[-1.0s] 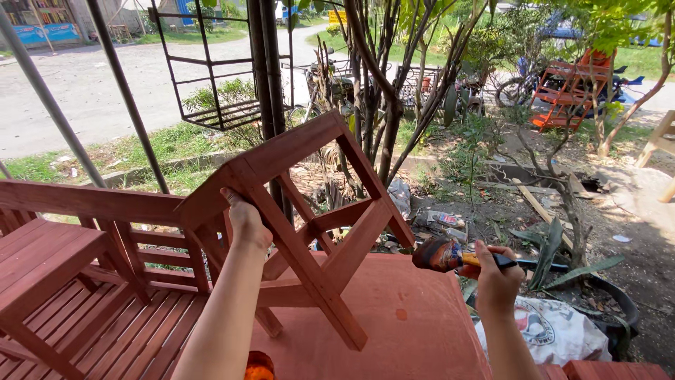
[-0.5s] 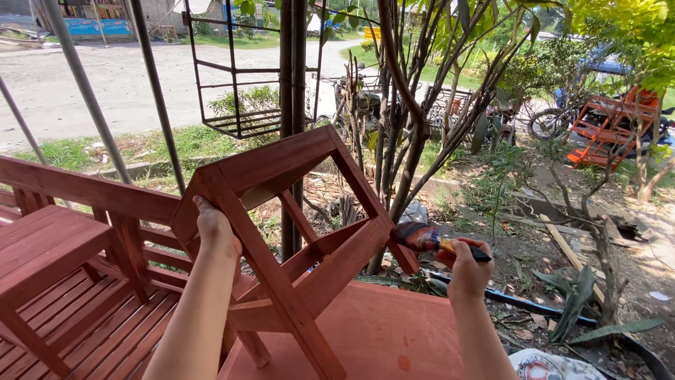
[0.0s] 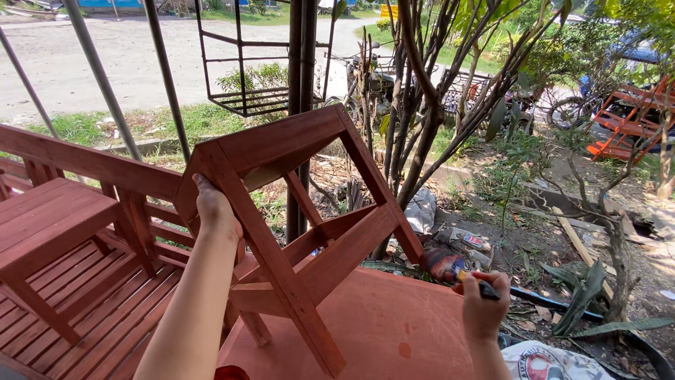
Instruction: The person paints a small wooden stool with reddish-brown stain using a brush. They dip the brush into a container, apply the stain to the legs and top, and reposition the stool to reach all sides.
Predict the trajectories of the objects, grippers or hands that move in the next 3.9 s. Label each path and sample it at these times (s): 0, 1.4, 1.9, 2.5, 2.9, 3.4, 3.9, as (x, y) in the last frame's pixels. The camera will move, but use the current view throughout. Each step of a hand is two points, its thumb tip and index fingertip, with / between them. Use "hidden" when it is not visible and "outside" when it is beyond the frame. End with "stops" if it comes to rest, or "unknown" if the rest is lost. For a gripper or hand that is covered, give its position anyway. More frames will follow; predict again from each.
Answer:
paintbrush with yellow and black handle: (460, 274) (414, 275) (420, 262) (373, 277) (355, 288) (374, 285) (373, 316)
left hand: (192, 177)/(230, 176) (177, 174)/(212, 173) (181, 173)/(217, 173) stops
right hand: (468, 273)/(476, 276) (397, 283)/(405, 290) (415, 272)/(423, 277) (396, 254)/(398, 259) (371, 265)/(371, 270) (396, 260)/(400, 265) (388, 290)/(391, 292)

